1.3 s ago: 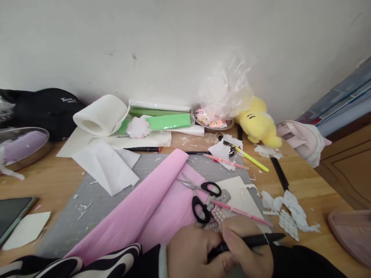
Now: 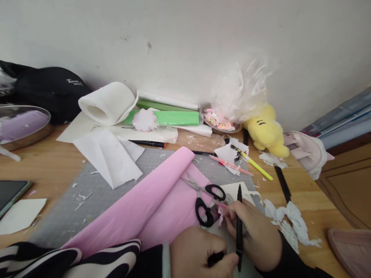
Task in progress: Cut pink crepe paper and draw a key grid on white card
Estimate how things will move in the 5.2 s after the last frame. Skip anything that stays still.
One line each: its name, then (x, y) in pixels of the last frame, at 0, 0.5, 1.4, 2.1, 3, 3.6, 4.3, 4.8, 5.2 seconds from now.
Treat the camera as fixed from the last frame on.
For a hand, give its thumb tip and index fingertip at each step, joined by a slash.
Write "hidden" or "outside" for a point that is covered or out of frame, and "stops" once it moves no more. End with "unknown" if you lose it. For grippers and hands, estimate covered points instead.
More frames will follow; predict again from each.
black marker pen: (239, 226) (256, 231) (259, 229) (271, 255) (261, 257) stops
black pen cap: (215, 259) (204, 217) stops
small pink paper cutout with drawn markings: (221, 215) (229, 222) (223, 224) (223, 226) (221, 229) stops
left hand: (232, 260)/(211, 270) (222, 222)/(214, 225) (214, 221)/(210, 221) (217, 223)/(209, 222) (221, 221)/(209, 223) (220, 222)/(208, 224) (220, 221)/(209, 224) stops
right hand: (230, 216)/(232, 223) (235, 217)/(248, 226) (231, 213)/(245, 215) (245, 230)/(242, 238) (233, 228)/(241, 246) stops

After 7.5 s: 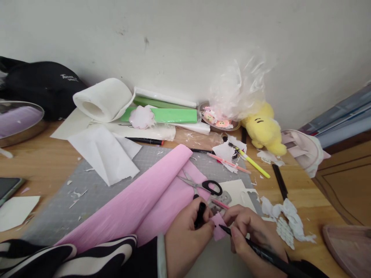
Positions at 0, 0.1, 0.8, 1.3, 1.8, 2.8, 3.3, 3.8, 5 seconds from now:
black marker pen: (260, 251) (260, 251) (261, 252) (260, 251) (260, 252) (258, 256) (258, 256) (258, 255) (258, 236)
right hand: (233, 226)/(243, 243) (233, 226)/(243, 243) (234, 225)/(244, 242) (234, 225)/(242, 242) (234, 226)/(243, 243) (234, 230)/(244, 247) (235, 230)/(244, 245) (234, 231)/(244, 246) (228, 217)/(229, 216)

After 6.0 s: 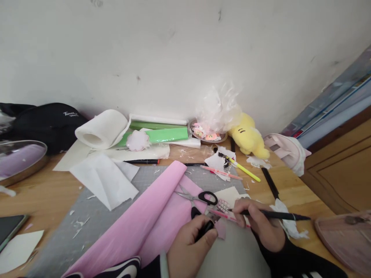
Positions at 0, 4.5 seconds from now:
black marker pen: (270, 215) (226, 216)
left hand: (219, 231)/(217, 237) (221, 235)/(220, 247)
right hand: (243, 207)/(231, 214) outside

